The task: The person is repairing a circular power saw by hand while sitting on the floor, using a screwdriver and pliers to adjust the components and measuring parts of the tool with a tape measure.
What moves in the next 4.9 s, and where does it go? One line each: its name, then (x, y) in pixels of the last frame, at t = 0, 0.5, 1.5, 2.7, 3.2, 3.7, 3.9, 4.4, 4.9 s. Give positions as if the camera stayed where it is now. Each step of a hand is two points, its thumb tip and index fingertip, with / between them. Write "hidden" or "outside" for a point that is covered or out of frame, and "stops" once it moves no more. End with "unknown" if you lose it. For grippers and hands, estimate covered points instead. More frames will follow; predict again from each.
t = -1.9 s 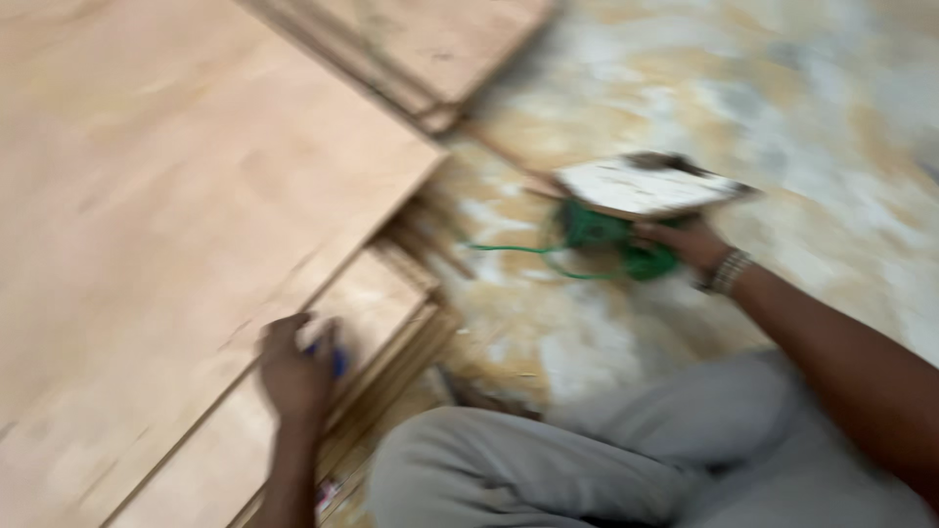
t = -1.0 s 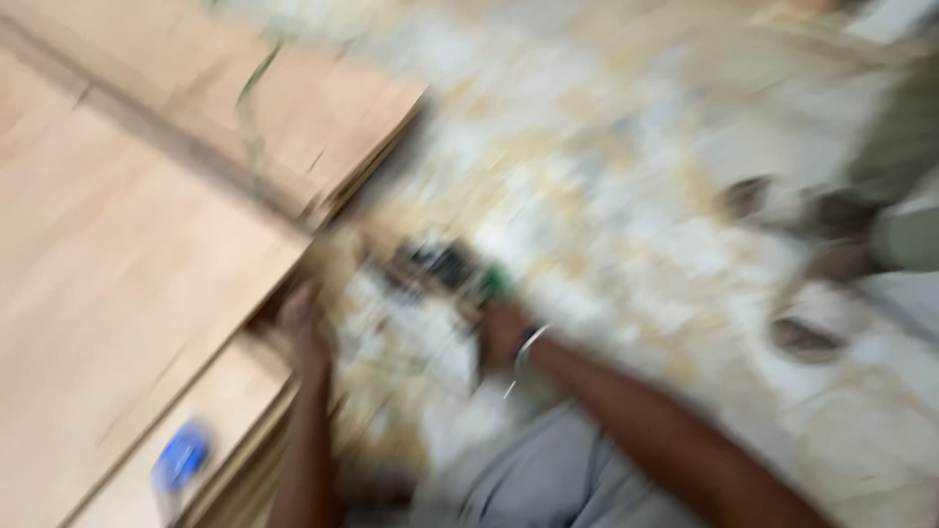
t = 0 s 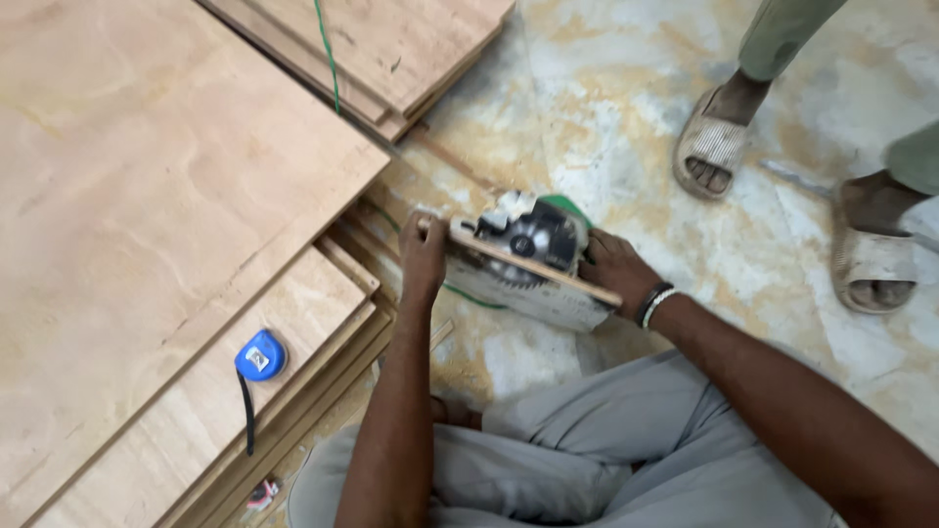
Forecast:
green circular saw with plywood base: (525, 260) (512, 262) (516, 251) (510, 258) (499, 259) (520, 256) (521, 257) (524, 265) (518, 278)
loose silver toothed saw blade: hidden outside (652, 142) (600, 204) (567, 205) (589, 190) (596, 189) (586, 208) (572, 221)
right hand: (594, 291)/(587, 271) outside (657, 165)/(656, 149) (595, 221)/(615, 192) (589, 224)/(570, 222) (611, 200)/(596, 201) (616, 196)/(602, 199) (600, 216)/(589, 219) (583, 229)/(576, 234)

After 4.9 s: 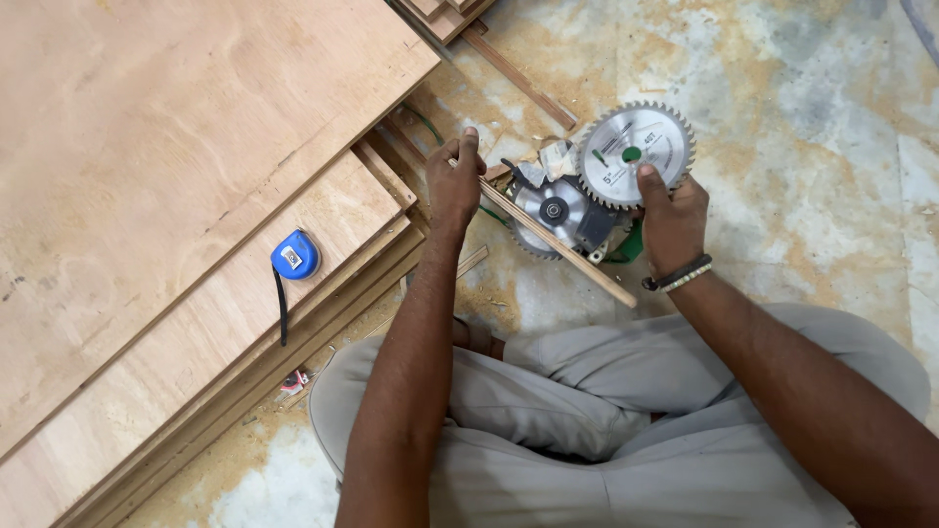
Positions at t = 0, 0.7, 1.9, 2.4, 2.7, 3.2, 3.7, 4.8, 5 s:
green circular saw with plywood base: (560, 214) (561, 195) hidden hidden (522, 172) stops
loose silver toothed saw blade: (632, 154) (672, 146) (640, 153) (648, 125) (623, 150) (624, 146) (613, 137) (617, 142) (608, 140)
left hand: (470, 130)/(477, 172) (447, 151)/(466, 184) unknown
right hand: (644, 165)/(635, 170) (688, 149)/(677, 154) (644, 190)/(644, 191) (663, 150)/(655, 156) (645, 175)/(643, 171) (642, 150)/(631, 141) (632, 146)/(616, 149) (644, 131)/(634, 137) (641, 125)/(630, 134)

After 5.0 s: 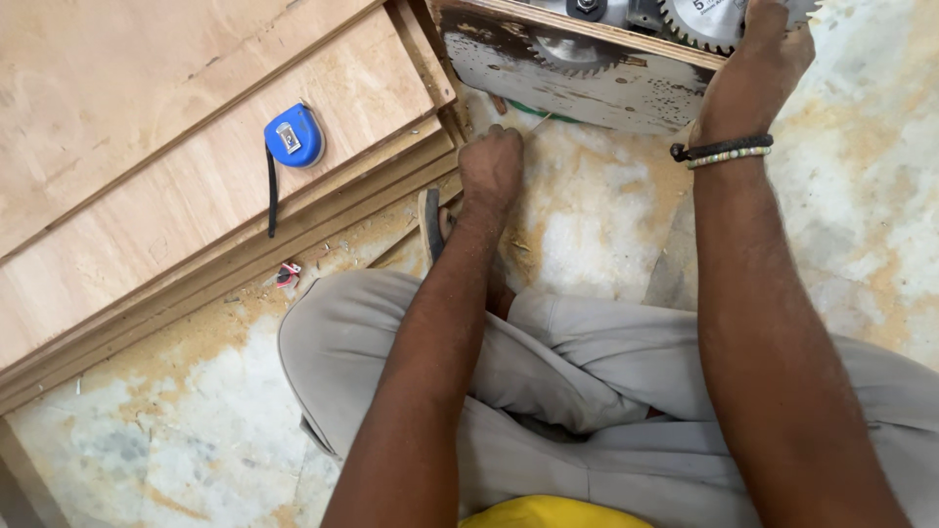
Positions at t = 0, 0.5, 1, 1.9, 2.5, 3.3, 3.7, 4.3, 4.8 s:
loose silver toothed saw blade: (719, 19) (732, 33) (728, 56) (772, 55) (753, 91) (724, 94) (710, 95) stops
left hand: (506, 150)/(508, 149) (513, 153)/(515, 150) (522, 141)/(524, 140) (535, 148)/(526, 137) (474, 101)/(446, 114) (547, 110)/(513, 106) (543, 157)/(524, 123) (547, 188)/(538, 147) (537, 186)/(531, 151)
right hand: (775, 2)/(752, 16) (792, 11)/(760, 32) (778, 44)/(754, 51) (814, 48)/(786, 47) (761, 97)/(742, 106) (708, 124)/(686, 137) (673, 124)/(662, 137) (622, 168)/(627, 180) (536, 188)/(548, 193)

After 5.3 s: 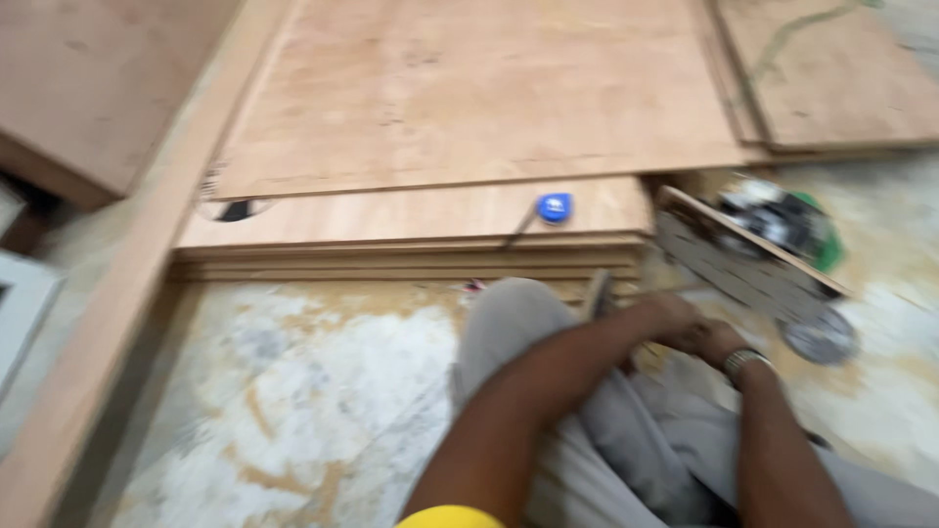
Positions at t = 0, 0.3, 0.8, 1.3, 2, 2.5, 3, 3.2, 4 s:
left hand: (689, 357)/(689, 338) (653, 353)/(653, 325) (661, 330)/(663, 315) (670, 315)/(671, 316) (686, 312)/(682, 304) (698, 313)/(690, 302) (697, 318)/(693, 313) stops
right hand: (678, 331)/(681, 330) (671, 323)/(671, 330) (689, 348)/(689, 347) (698, 330)/(702, 334) (682, 362)/(692, 366) (681, 349)/(691, 352) (695, 334)/(694, 344) (702, 331)/(697, 335) (708, 331)/(702, 327)

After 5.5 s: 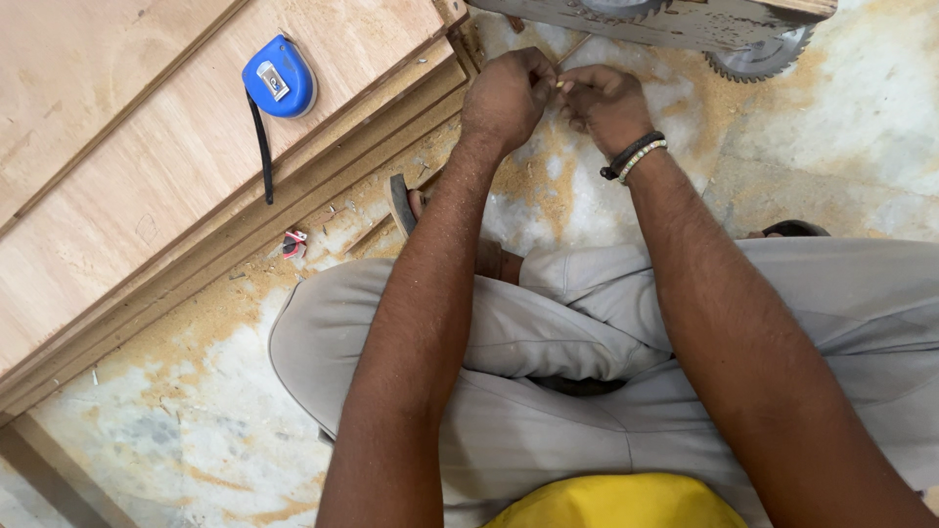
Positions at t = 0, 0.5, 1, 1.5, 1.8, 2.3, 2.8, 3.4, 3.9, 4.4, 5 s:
right hand: (567, 90)/(561, 84) (574, 80)/(562, 85) (564, 84)/(558, 87) (559, 86)/(557, 90) (567, 88)/(559, 86) (563, 80)/(557, 91) (560, 92)/(560, 95) (571, 85)/(565, 101) (565, 93)/(565, 93) (571, 92)/(565, 104) (575, 86)/(568, 97)

